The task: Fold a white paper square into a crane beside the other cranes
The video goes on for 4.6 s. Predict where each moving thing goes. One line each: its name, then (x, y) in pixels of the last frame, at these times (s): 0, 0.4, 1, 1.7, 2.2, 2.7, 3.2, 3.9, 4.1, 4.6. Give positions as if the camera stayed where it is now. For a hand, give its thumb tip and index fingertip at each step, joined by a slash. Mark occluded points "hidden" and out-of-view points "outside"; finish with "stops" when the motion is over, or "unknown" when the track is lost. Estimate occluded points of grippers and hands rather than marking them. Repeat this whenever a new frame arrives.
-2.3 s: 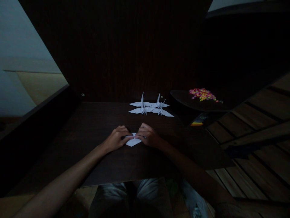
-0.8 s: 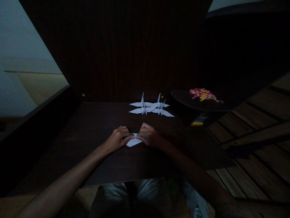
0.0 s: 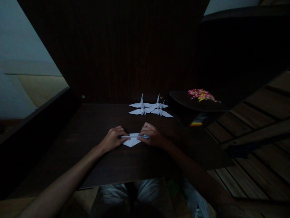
left hand: (131, 138)/(130, 138) (131, 139)/(130, 139) (128, 138)/(125, 140) (130, 140)/(133, 135) (131, 142)/(135, 137) (130, 146)/(135, 139) (130, 139)/(131, 140) (130, 138)/(131, 130) (132, 140)/(133, 128) (131, 141)/(135, 137)
right hand: (138, 139)/(139, 138) (138, 138)/(139, 138) (139, 137)/(141, 138) (138, 140)/(136, 137) (136, 142)/(133, 136) (137, 144)/(133, 137) (138, 148)/(131, 135) (139, 137)/(136, 132) (138, 136)/(136, 134) (137, 143)/(133, 137)

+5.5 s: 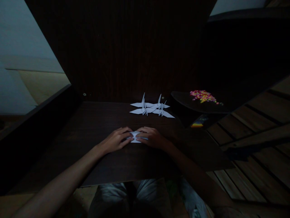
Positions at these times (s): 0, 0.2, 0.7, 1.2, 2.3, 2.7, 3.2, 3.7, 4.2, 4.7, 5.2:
left hand: (132, 140)/(134, 139) (132, 140)/(134, 139) (130, 139)/(132, 136) (131, 138)/(129, 135) (133, 139)/(135, 137) (132, 136)/(133, 137) (128, 135)/(129, 136) (121, 134)/(123, 135) (119, 132)/(120, 133) (127, 134)/(127, 135) (130, 136)/(131, 133)
right hand: (138, 140)/(136, 139) (138, 139)/(137, 139) (138, 139)/(135, 137) (138, 138)/(137, 137) (136, 138)/(135, 134) (139, 137)/(139, 136) (142, 135)/(140, 135) (146, 133)/(145, 133) (147, 132)/(145, 132) (145, 132)/(142, 133) (144, 134)/(143, 134)

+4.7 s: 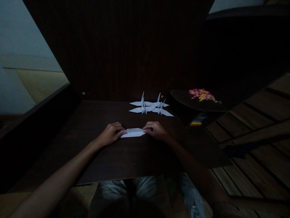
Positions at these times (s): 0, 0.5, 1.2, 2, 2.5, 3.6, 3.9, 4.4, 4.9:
left hand: (127, 132)/(126, 133) (129, 134)/(130, 132) (131, 134)/(131, 134) (132, 135)/(133, 135) (132, 135)/(132, 134) (132, 137)/(131, 134) (132, 138)/(133, 136) (133, 136)/(133, 133) (133, 137)/(132, 137)
right hand: (144, 131)/(142, 131) (144, 132)/(143, 133) (143, 132)/(142, 135) (139, 134)/(140, 135) (140, 133)/(140, 135) (135, 134)/(135, 134) (135, 134)/(135, 133) (135, 134)/(135, 135) (134, 136)/(136, 138)

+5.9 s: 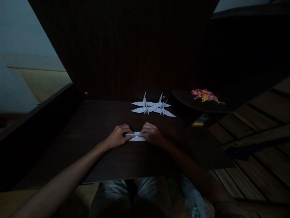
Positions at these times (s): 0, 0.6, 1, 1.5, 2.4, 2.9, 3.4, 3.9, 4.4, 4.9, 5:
left hand: (135, 136)/(134, 137) (135, 136)/(136, 136) (135, 135)/(136, 136) (136, 136)/(136, 137) (132, 134)/(133, 132) (131, 133)/(131, 133) (126, 132)/(125, 133) (123, 132)/(121, 133) (131, 134)/(131, 134) (135, 136)/(136, 137) (134, 136)/(135, 137)
right hand: (138, 135)/(140, 137) (137, 137)/(140, 137) (137, 135)/(140, 138) (137, 136)/(135, 136) (141, 132)/(142, 135) (145, 131)/(146, 134) (148, 130)/(148, 132) (149, 130)/(149, 133) (138, 135)/(138, 136) stops

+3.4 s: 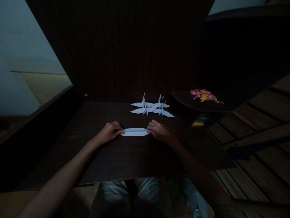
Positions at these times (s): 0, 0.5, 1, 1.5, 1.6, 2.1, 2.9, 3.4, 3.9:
partly folded white paper: (135, 132) (135, 132) (134, 136) (136, 138) (136, 138) (136, 136) (134, 124) (130, 118) (128, 122)
left hand: (125, 132)/(125, 133) (123, 133)/(121, 134) (130, 135)/(130, 134) (134, 137)/(135, 138) (133, 136)/(134, 137) (129, 133)/(131, 137) (119, 115)/(119, 115) (131, 119)/(130, 117) (130, 122)/(130, 120)
right hand: (147, 131)/(147, 132) (149, 131)/(149, 133) (137, 136)/(137, 137) (136, 137)/(136, 139) (136, 138)/(136, 138) (137, 136)/(140, 139) (139, 122)/(140, 128) (133, 121)/(130, 123) (131, 125)/(131, 124)

